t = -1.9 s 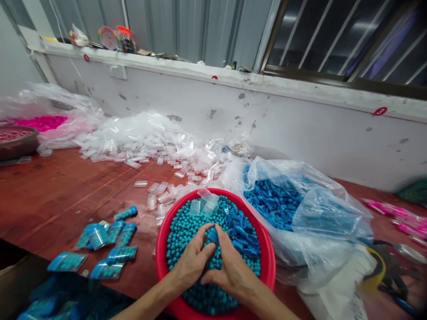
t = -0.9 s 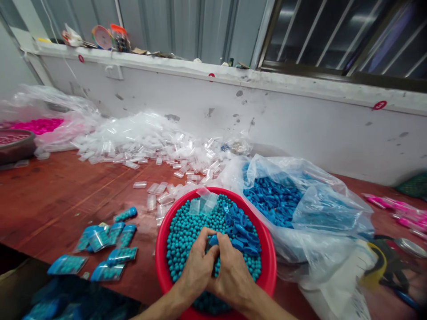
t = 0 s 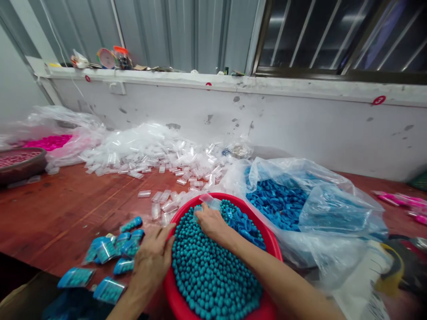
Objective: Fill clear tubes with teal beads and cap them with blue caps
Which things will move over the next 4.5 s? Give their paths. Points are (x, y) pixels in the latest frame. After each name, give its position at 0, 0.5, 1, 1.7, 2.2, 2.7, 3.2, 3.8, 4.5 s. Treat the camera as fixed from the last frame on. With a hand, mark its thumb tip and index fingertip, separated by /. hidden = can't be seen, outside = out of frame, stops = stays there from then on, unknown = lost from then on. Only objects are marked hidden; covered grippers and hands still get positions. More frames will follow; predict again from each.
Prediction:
clear plastic tube: (169, 252) (145, 249) stops
clear plastic tube: (198, 212) (203, 251) (215, 255) (218, 269) (213, 263) (203, 254) (206, 256) stops
blue cap: hidden hidden hidden hidden hidden (230, 256) (228, 251) (208, 246) (208, 246)
left hand: (172, 236)/(175, 225) (189, 239)/(193, 232) (217, 249)/(214, 251) (224, 258)/(219, 264) (219, 253)/(217, 251) (211, 240)/(211, 238) (215, 245)/(213, 243) (219, 250)/(217, 240) (218, 250)/(219, 239)
right hand: (201, 218)/(198, 218) (209, 259)/(204, 251) (221, 251)/(215, 249) (218, 283)/(220, 267) (249, 238)/(245, 232) (241, 247)/(237, 245) (238, 252)/(235, 251) (224, 250)/(220, 260) (225, 252)/(228, 269)

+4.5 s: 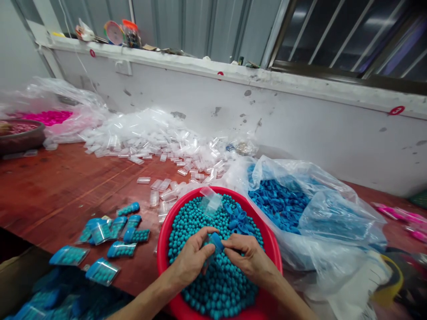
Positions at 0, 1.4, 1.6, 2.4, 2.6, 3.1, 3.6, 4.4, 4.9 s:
clear plastic tube: (210, 252) (210, 254) (208, 246) (214, 251) (209, 248) (141, 273) stops
blue cap: (216, 241) (214, 242) (212, 235) (215, 237) (211, 234) (152, 259) stops
clear plastic tube: (213, 204) (213, 204) (213, 204) (213, 204) (213, 204) (213, 204) (217, 212) (228, 252) (217, 247)
left hand: (218, 244)/(219, 233) (217, 242)/(217, 237) (214, 241)/(214, 225) (225, 243)/(225, 239) (212, 238)/(212, 229) (177, 224)/(179, 213) (216, 221)/(219, 211) (207, 208)/(208, 200) (199, 220)/(201, 217)
right hand: (225, 247)/(227, 264) (224, 240)/(224, 227) (206, 265)/(209, 225) (208, 276)/(212, 230) (213, 266)/(221, 221) (222, 210)/(211, 202) (220, 219)/(218, 221) (230, 248)/(227, 247) (212, 254)/(211, 246)

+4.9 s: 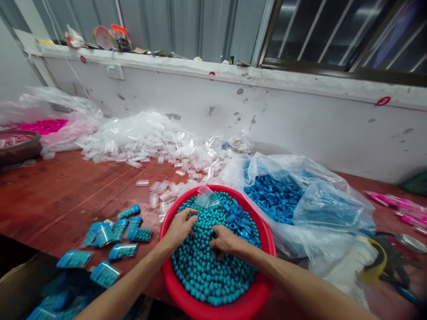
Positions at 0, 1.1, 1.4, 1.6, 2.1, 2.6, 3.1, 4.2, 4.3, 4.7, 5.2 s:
clear plastic tube: (215, 242) (214, 257) (209, 252) (204, 243) (201, 238) (203, 242) (205, 244) (205, 242) (206, 243) (208, 245) (209, 245)
blue cap: hidden hidden hidden (226, 227) (212, 238) (212, 233) (211, 231) (216, 232) stops
left hand: (197, 218)/(198, 215) (219, 245)/(215, 249) (216, 241)/(211, 242) (211, 234)/(209, 233) (209, 230)/(207, 227) (212, 235)/(210, 236) (213, 237)/(211, 232) (213, 238)/(215, 228) stops
right hand: (211, 249)/(209, 242) (239, 243)/(233, 239) (239, 222)/(236, 219) (234, 225)/(231, 217) (215, 243)/(213, 245) (219, 241)/(210, 226) (218, 237)/(212, 232) (223, 240)/(216, 232) (223, 241)/(217, 238) (224, 244)/(213, 243) (225, 240)/(215, 233)

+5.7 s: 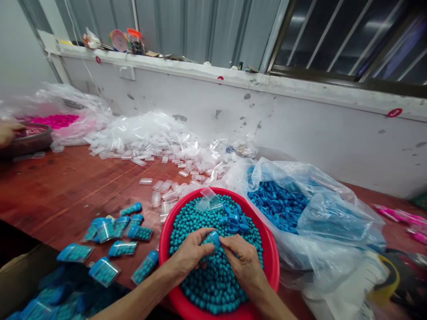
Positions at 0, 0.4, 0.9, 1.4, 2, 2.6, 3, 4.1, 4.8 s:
clear plastic tube: (207, 249) (205, 249) (208, 249) (212, 250) (195, 245) (147, 235) stops
blue cap: (214, 238) (211, 237) (212, 239) (212, 236) (197, 233) (138, 233) stops
clear plastic tube: (216, 203) (216, 203) (216, 203) (216, 203) (216, 203) (213, 203) (219, 239) (205, 241) (207, 244)
left hand: (218, 245)/(218, 232) (216, 241)/(216, 233) (215, 240)/(215, 235) (218, 241)/(220, 234) (199, 235)/(201, 229) (191, 228)/(195, 221) (195, 223)/(198, 220) (210, 235)/(208, 236) (213, 239)/(211, 237)
right hand: (223, 246)/(214, 245) (222, 245)/(216, 235) (220, 238)/(217, 225) (205, 268)/(211, 230) (205, 276)/(208, 231) (218, 206)/(215, 209) (225, 237)/(214, 223) (213, 238)/(210, 230) (239, 251)/(237, 255)

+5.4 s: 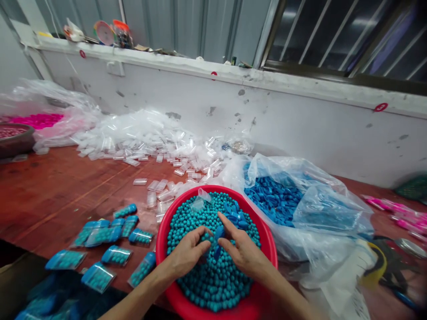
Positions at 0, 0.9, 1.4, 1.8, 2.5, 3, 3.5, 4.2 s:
clear plastic tube: (206, 244) (207, 243) (206, 244) (201, 244) (207, 240) (211, 246) (173, 241) (123, 235)
blue cap: (220, 233) (213, 232) (212, 232) (207, 233) (210, 229) (211, 235) (177, 231) (127, 224)
clear plastic tube: (197, 204) (197, 204) (197, 204) (197, 204) (197, 204) (197, 204) (197, 204) (208, 215)
left hand: (214, 243)/(213, 240) (210, 245)/(214, 229) (208, 245)/(211, 226) (207, 237)/(208, 230) (213, 238)/(213, 221) (218, 241)/(220, 233) unknown
right hand: (219, 241)/(215, 217) (216, 233)/(209, 232) (215, 235)/(209, 241) (213, 245)/(206, 243) (203, 265)/(209, 221) (201, 270)/(210, 229) (207, 223)/(200, 211) (209, 219)/(206, 216)

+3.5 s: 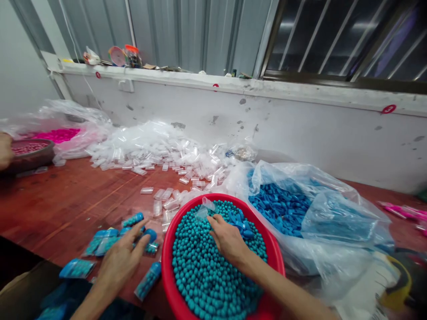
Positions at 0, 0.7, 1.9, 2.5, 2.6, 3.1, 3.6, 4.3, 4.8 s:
clear plastic tube: (180, 252) (131, 244) stops
blue cap: (182, 240) (135, 234) stops
clear plastic tube: (202, 213) (212, 224) (210, 245) (216, 256) (217, 253) (214, 254) (213, 252) (212, 258) (215, 256)
blue cap: hidden hidden hidden hidden hidden hidden (236, 251) (230, 245) (224, 244)
right hand: (212, 233)/(204, 221) (214, 229)/(211, 225) (212, 248)/(210, 233) (223, 255)/(223, 255) (232, 256)/(232, 258) (238, 264)/(232, 263) (238, 257)/(241, 259) (239, 252)/(238, 254) (233, 251)/(224, 241)

